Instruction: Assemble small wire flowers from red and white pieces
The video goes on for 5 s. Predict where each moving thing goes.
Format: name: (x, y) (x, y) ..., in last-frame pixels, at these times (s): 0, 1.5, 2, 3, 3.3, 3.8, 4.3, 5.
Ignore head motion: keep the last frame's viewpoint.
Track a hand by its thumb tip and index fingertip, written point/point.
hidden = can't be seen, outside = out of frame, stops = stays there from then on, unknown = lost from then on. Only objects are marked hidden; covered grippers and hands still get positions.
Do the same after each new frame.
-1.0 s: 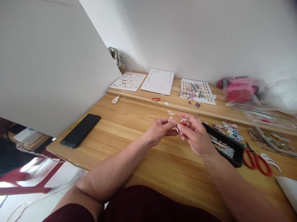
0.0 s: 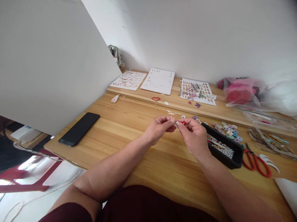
red and white wire flower piece: (179, 123) (179, 124) (179, 125) (182, 122) (185, 123) (184, 130) stops
left hand: (178, 119)/(176, 123) (176, 123)/(176, 123) (179, 124)/(177, 123) (182, 123)/(179, 122) (184, 126)/(180, 122) (183, 128)/(183, 128) stops
right hand: (176, 122)/(177, 123) (179, 122)/(182, 124) (179, 122)/(184, 124) (182, 119)/(185, 122) (187, 128)/(189, 126) (188, 135)/(186, 133) (185, 136)/(183, 136) (184, 135)/(182, 138)

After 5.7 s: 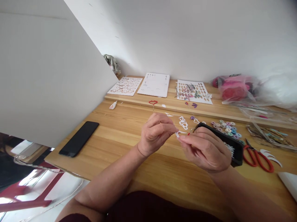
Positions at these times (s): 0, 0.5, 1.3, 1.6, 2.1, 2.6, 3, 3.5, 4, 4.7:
red and white wire flower piece: (179, 134) (179, 133) (180, 132) (180, 127) (176, 124) (176, 125) (175, 122) (174, 120) (172, 119) (174, 120)
left hand: (178, 131)/(179, 132) (179, 131)/(177, 131) (179, 131)/(179, 130) (181, 130)/(179, 128) (177, 124)/(172, 127) (178, 124)/(173, 127) (173, 120)/(170, 124) (171, 118)/(168, 121) (170, 117)/(166, 121) (171, 120)/(168, 122)
right hand: (181, 137)/(180, 139) (183, 138)/(181, 137) (183, 136)/(184, 133) (181, 126)/(182, 128) (179, 123)/(180, 125) (177, 123)/(179, 127) (177, 124)/(178, 122) (174, 128)/(174, 127) (173, 130)/(172, 127) (175, 128)/(173, 125)

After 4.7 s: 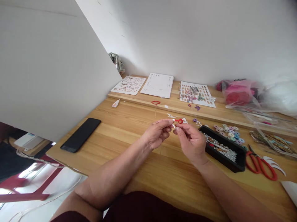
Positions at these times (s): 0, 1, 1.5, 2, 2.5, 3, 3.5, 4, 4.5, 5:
red and white wire flower piece: (177, 121) (181, 129) (183, 137) (183, 138) (183, 135) (175, 120) (181, 137) (180, 128) (179, 125) (180, 128)
left hand: (174, 121)/(171, 123) (178, 130)/(172, 132) (180, 136)/(175, 137) (180, 136)/(176, 137) (182, 132)/(177, 134) (174, 119)/(169, 122) (181, 134)/(177, 136) (177, 125)/(174, 129) (176, 123)/(175, 126) (179, 127)/(176, 129)
right hand: (177, 130)/(176, 126) (182, 128)/(180, 126) (183, 131)/(182, 130) (182, 132)/(181, 134) (181, 129)/(182, 131) (172, 133)/(176, 138) (184, 127)/(185, 131) (179, 129)/(181, 131) (171, 134)/(175, 136) (183, 126)/(181, 126)

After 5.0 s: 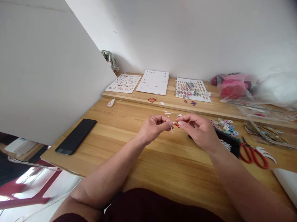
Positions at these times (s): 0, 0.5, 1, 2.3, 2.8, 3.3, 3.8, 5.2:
red and white wire flower piece: (175, 124) (175, 125) (175, 126) (172, 119) (172, 121) (179, 132) (170, 116) (175, 128)
left hand: (175, 123)/(172, 125) (175, 123)/(172, 126) (175, 124)/(172, 127) (171, 117)/(168, 121) (171, 119)/(169, 122) (178, 129)/(174, 131) (169, 115)/(165, 118) (174, 126)/(170, 128)
right hand: (179, 122)/(177, 122) (175, 123)/(178, 126) (176, 124)/(177, 127) (170, 126)/(171, 129) (174, 126)/(175, 130) (179, 121)/(180, 123) (169, 131)/(171, 135) (177, 125)/(177, 129)

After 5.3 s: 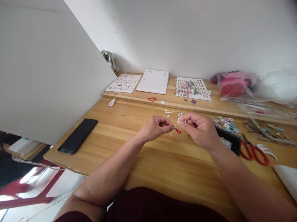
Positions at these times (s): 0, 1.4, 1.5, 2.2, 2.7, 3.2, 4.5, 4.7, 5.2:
red and white wire flower piece: (177, 129) (175, 120) (172, 117) (179, 129) (171, 116) (178, 129) (177, 122) (173, 117) (179, 129)
left hand: (177, 127)/(173, 129) (173, 118)/(168, 121) (171, 115)/(167, 119) (177, 127)/(172, 128) (170, 115)/(166, 118) (178, 126)/(173, 128) (175, 121)/(170, 124) (172, 116)/(167, 119) (179, 127)/(174, 129)
right hand: (178, 122)/(179, 125) (174, 124)/(177, 125) (171, 125)/(175, 127) (177, 119)/(178, 121) (170, 126)/(174, 130) (179, 120)/(180, 124) (176, 124)/(179, 125) (171, 125)/(175, 128) (179, 119)/(182, 124)

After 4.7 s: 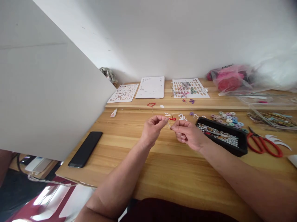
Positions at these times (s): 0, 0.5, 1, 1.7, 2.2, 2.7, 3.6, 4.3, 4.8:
red and white wire flower piece: (171, 119) (179, 130) (181, 134) (175, 121) (174, 122) (171, 123) (173, 121) (171, 119) (178, 125)
left hand: (170, 118)/(167, 122) (178, 128)/(174, 130) (180, 132)/(177, 134) (172, 120)/(169, 124) (172, 120)/(170, 122) (170, 121)/(168, 126) (172, 120)/(169, 124) (169, 118)/(167, 122) (175, 124)/(172, 128)
right hand: (171, 127)/(176, 129) (177, 121)/(181, 125) (179, 124)/(182, 127) (174, 124)/(177, 126) (177, 116)/(177, 124) (173, 121)/(176, 126) (177, 116)/(179, 124) (171, 125)/(173, 129) (182, 119)/(181, 123)

